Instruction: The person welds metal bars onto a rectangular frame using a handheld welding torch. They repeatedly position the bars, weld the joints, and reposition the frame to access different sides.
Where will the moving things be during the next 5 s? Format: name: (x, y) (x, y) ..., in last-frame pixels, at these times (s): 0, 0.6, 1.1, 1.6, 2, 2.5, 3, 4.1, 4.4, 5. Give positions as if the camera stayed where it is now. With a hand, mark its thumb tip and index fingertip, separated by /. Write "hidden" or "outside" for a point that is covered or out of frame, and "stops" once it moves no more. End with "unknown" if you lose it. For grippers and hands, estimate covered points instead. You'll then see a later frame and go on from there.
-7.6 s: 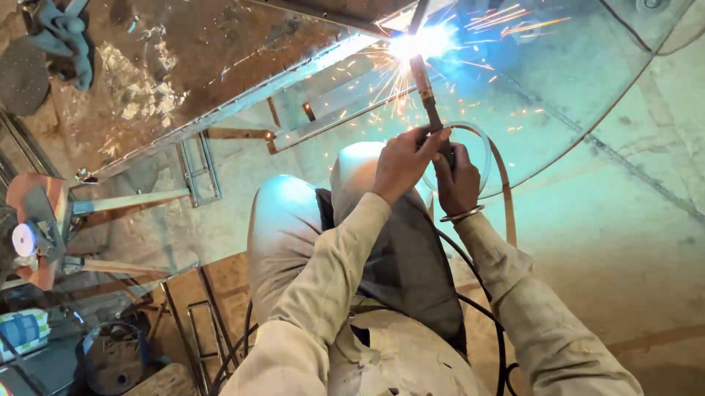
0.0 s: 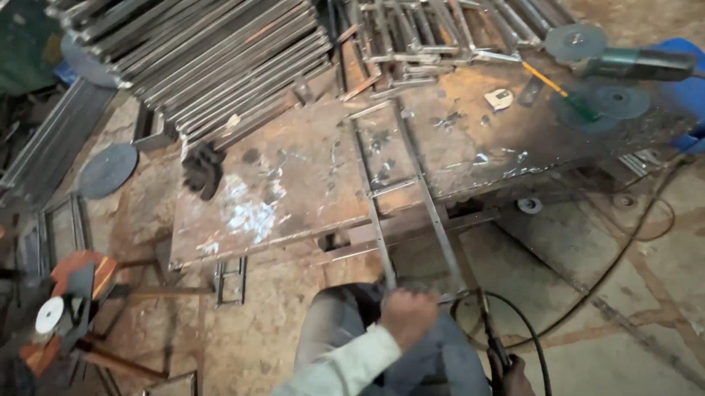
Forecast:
handheld welding torch: (497, 346) (480, 337) (480, 298) (476, 270) (467, 269) (468, 269) (466, 268) stops
rectangular metal frame with crossbar: (397, 189) (375, 152) (365, 151) (380, 143) stops
left hand: (430, 303)/(428, 304) (461, 193)/(450, 189) (420, 203)/(413, 180) (456, 233)/(406, 200) (464, 245)/(417, 213) (467, 244)/(417, 219) (461, 240)/(422, 223) (450, 241)/(418, 225) (460, 245)/(421, 225) (460, 240)/(410, 226)
right hand: (490, 354)/(516, 358) (480, 349)/(496, 351) (483, 326)/(490, 318) (476, 298)/(475, 299) (467, 292)/(472, 289) (468, 291)/(469, 288) (464, 290)/(464, 283) (464, 290)/(462, 292) (463, 288)/(461, 289) (461, 287)/(458, 284)

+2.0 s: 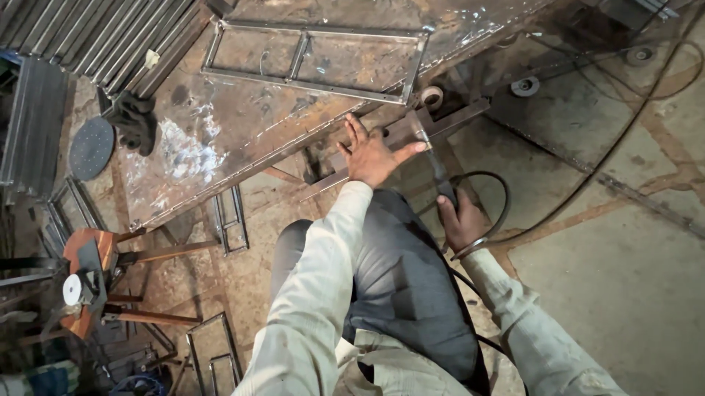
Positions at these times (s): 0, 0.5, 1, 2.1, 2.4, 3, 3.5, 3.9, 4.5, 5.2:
handheld welding torch: (439, 174) (436, 174) (436, 173) (433, 172) (432, 171) (431, 170) (453, 199) (461, 186) (466, 184) (446, 164)
rectangular metal frame with crossbar: (302, 57) (302, 57) (302, 57) (302, 57) (302, 57) (302, 57) (302, 61) (295, 80) (302, 62) (298, 73)
left hand: (422, 148)/(375, 128) (424, 146)/(377, 135) (418, 143)/(383, 138) (412, 148)/(382, 141) (418, 149)/(382, 141) (418, 144)/(372, 145) (373, 120)/(349, 100) (365, 119)/(352, 100) (373, 35)/(363, 24) (426, 134)/(373, 115)
right hand: (440, 197)/(451, 193) (438, 195)/(443, 193) (434, 195)/(439, 189) (435, 195)/(438, 198) (433, 194)/(436, 196) (430, 193)/(432, 192) (452, 213)/(460, 207) (463, 203)/(470, 200) (465, 200)/(471, 198) (448, 188)/(449, 188)

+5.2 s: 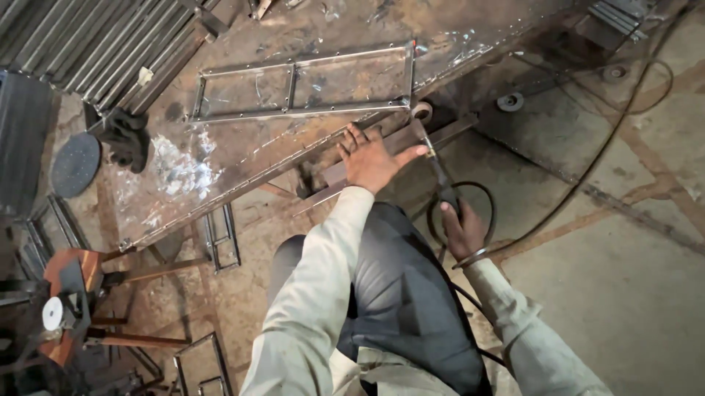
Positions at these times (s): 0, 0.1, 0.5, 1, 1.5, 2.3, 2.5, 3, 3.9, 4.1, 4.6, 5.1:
handheld welding torch: (442, 179) (443, 177) (443, 174) (442, 175) (441, 173) (439, 173) (440, 174) (441, 176) (483, 213) (491, 209) (482, 216) (481, 218)
rectangular metal frame with crossbar: (293, 87) (293, 87) (293, 87) (293, 87) (293, 87) (293, 87) (293, 87) (293, 87) (306, 77) (311, 74) (308, 81) (309, 103)
left hand: (422, 150)/(368, 130) (428, 151)/(368, 131) (427, 150)/(368, 135) (421, 150)/(378, 126) (426, 153)/(375, 138) (426, 152)/(371, 136) (428, 153)/(374, 145) (426, 152)/(373, 130) (327, 84)/(309, 92) (267, 91)/(265, 105) (341, 113)/(328, 105) (367, 117)/(346, 104)
right hand: (444, 203)/(445, 202) (445, 201)/(446, 206) (444, 195)/(445, 198) (442, 195)/(446, 193) (442, 196)/(438, 199) (441, 194)/(441, 204) (442, 195)/(436, 193) (443, 199)/(442, 209) (488, 230)/(487, 236) (494, 225)/(491, 234) (487, 233)/(486, 237) (484, 234)/(483, 241)

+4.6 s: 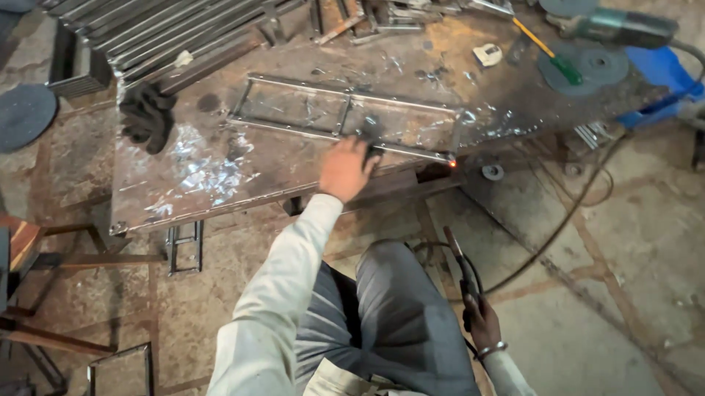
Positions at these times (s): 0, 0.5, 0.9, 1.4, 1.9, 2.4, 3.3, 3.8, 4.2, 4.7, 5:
handheld welding torch: (466, 280) (465, 282) (467, 279) (461, 199) (458, 174) (456, 173) (453, 176) (451, 178) (455, 181) (451, 218) (445, 212)
rectangular metal frame with crossbar: (345, 116) (342, 137) (317, 157) (317, 151) (312, 151) (312, 153) (307, 153) (307, 151) (308, 152) (305, 140) (306, 141)
left hand: (374, 155)/(361, 144) (400, 167)/(382, 150) (386, 120)/(359, 120) (392, 124)/(364, 117) (390, 125)/(363, 116) (389, 124)/(365, 116) (387, 125)/(365, 114) (372, 130)/(367, 111) (387, 123)/(363, 116) (382, 109)/(357, 102) (385, 112)/(360, 102)
right hand: (469, 298)/(465, 301) (465, 298)/(462, 304) (468, 295)/(464, 298) (455, 225)/(449, 234) (454, 200)/(445, 211) (452, 200)/(445, 211) (447, 204)/(439, 218) (445, 205)/(437, 220) (450, 210)/(438, 215) (449, 241)/(438, 251) (443, 235)/(433, 245)

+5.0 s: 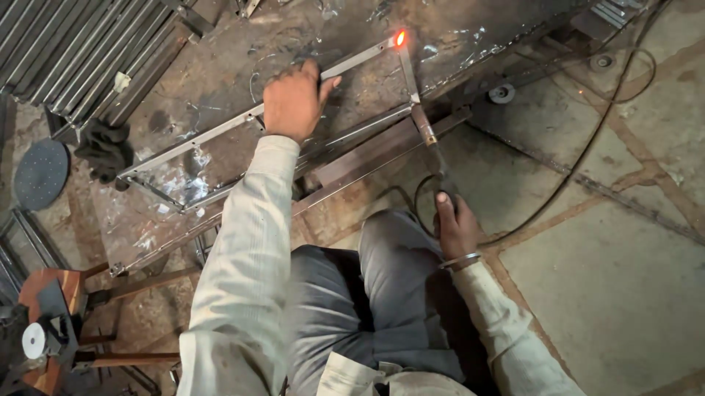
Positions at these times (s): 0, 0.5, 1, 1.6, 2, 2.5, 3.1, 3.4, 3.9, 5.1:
handheld welding torch: (441, 168) (436, 169) (433, 167) (432, 168) (432, 168) (431, 169) (435, 168) (442, 167) (471, 181) (433, 180)
rectangular metal frame with crossbar: (273, 136) (272, 138) (271, 135) (272, 136) (271, 136) (271, 135) (273, 134) (272, 135) (211, 73) (272, 80)
left hand: (339, 79)/(310, 78) (337, 84)/(315, 73) (337, 81)/(310, 80) (335, 82)/(310, 78) (335, 82)/(308, 82) (334, 81)/(307, 80) (336, 80)/(310, 78) (337, 81)/(309, 80) outside (305, 117)/(291, 128)
right hand: (443, 194)/(438, 206) (437, 194)/(435, 209) (437, 195)/(444, 195) (435, 194)/(432, 208) (435, 194)/(436, 208) (434, 193)/(432, 207) (436, 193)/(429, 202) (442, 195)/(437, 208) (470, 204)/(463, 222) (438, 207)/(438, 214)

